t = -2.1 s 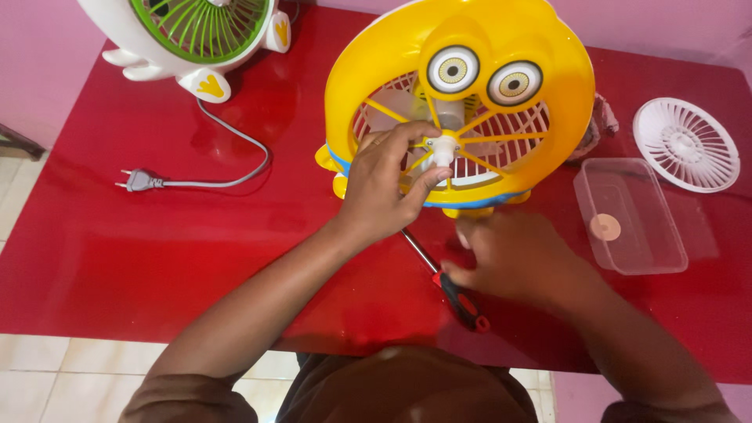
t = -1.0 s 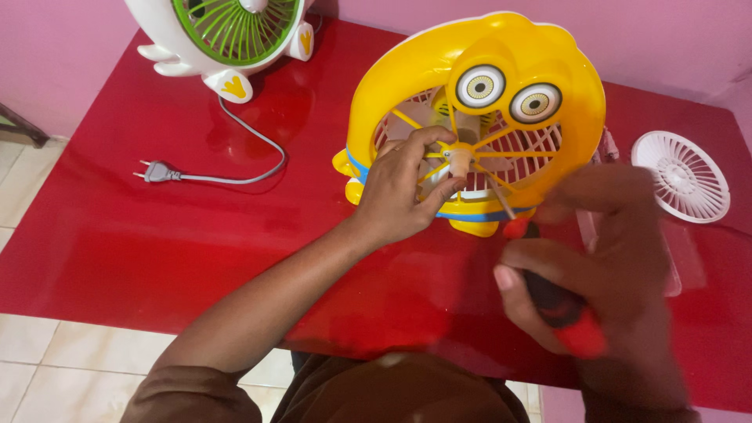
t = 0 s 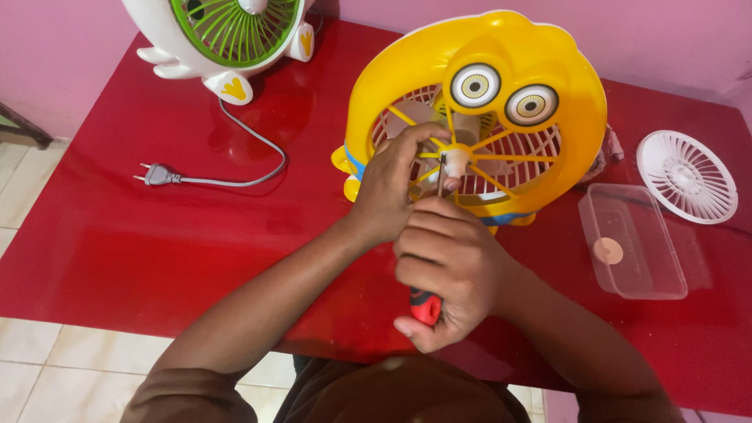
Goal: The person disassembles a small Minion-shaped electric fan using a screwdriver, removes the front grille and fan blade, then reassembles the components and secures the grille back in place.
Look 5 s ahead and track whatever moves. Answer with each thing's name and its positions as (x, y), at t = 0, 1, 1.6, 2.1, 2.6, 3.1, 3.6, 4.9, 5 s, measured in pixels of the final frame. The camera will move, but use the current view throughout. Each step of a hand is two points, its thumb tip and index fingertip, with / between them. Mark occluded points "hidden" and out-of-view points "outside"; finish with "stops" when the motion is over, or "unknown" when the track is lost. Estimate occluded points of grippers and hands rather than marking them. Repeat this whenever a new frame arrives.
yellow Minion-shaped fan: (475, 122) (475, 123) (477, 129) (455, 148) (451, 148) (450, 143) (452, 147) (469, 122) (472, 122)
red and black screwdriver: (431, 253) (439, 245) (454, 253) outside (567, 204) (582, 218) stops
round white fan grille: (687, 176) (687, 176) (687, 176) (687, 176) (687, 176) (687, 176) (687, 176) (733, 189) (738, 191)
left hand: (457, 186)/(443, 132) (465, 183)/(444, 138) (464, 189)/(446, 140) (431, 184)/(411, 125) (424, 184)/(423, 154) (427, 181)/(423, 153) (434, 191)/(422, 163) (464, 187)/(435, 124) (450, 182)/(432, 129)
right hand: (399, 321)/(417, 280) (408, 301)/(422, 289) (415, 326)/(435, 299) (640, 121)/(653, 126) (516, 182)/(526, 162) (556, 166)/(569, 151) (706, 224)/(710, 214) unknown

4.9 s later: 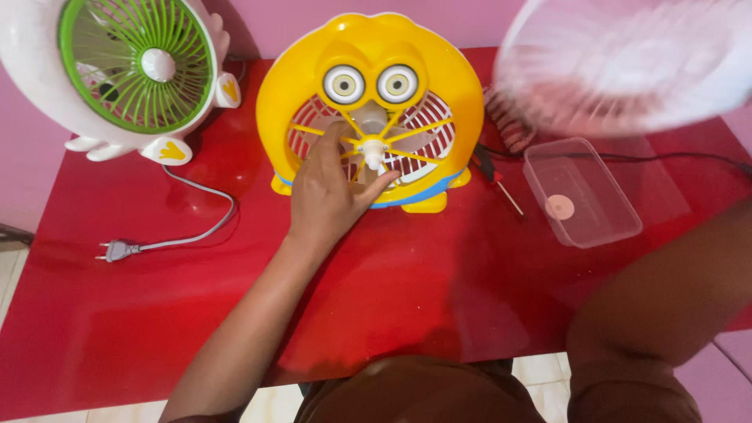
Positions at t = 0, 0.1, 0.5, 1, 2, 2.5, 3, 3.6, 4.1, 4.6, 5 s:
yellow Minion-shaped fan: (370, 115) (369, 115) (370, 111) (370, 111) (370, 111) (370, 111) (379, 127) (381, 133) stops
round white fan grille: (586, 114) (579, 114) (399, 193) (376, 180) (382, 160) (383, 155) (389, 169) (393, 178) stops
left hand: (391, 176)/(344, 125) (374, 175)/(338, 131) (323, 212)/(301, 177) (309, 196)/(287, 164) (345, 212)/(284, 153) (318, 188)/(251, 138) (320, 196)/(293, 167) (332, 202)/(291, 170) (330, 198)/(300, 166) (290, 203)/(293, 162) (282, 201)/(294, 161)

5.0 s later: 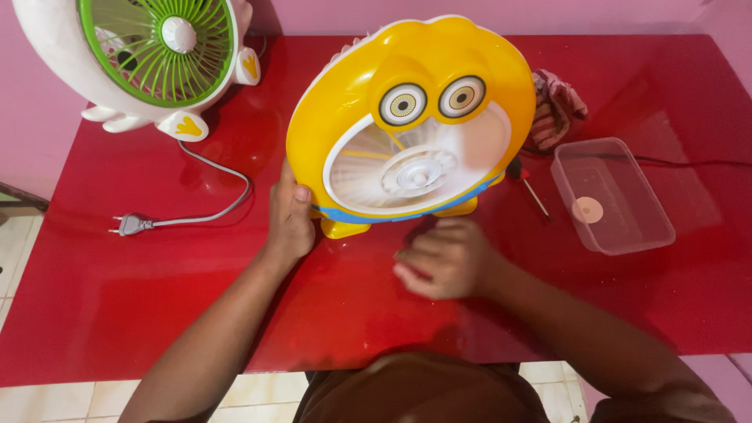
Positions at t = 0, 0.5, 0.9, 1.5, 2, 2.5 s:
left hand: (302, 187)/(314, 144) (302, 189)/(311, 143) (302, 188)/(312, 144) (303, 188)/(315, 145) (304, 188)/(316, 149) (343, 190)/(314, 148)
right hand: (402, 264)/(409, 257) (426, 239)/(434, 239) (489, 185)/(486, 174) (497, 182)/(499, 165) (426, 237)/(429, 235) (501, 178)/(511, 156)

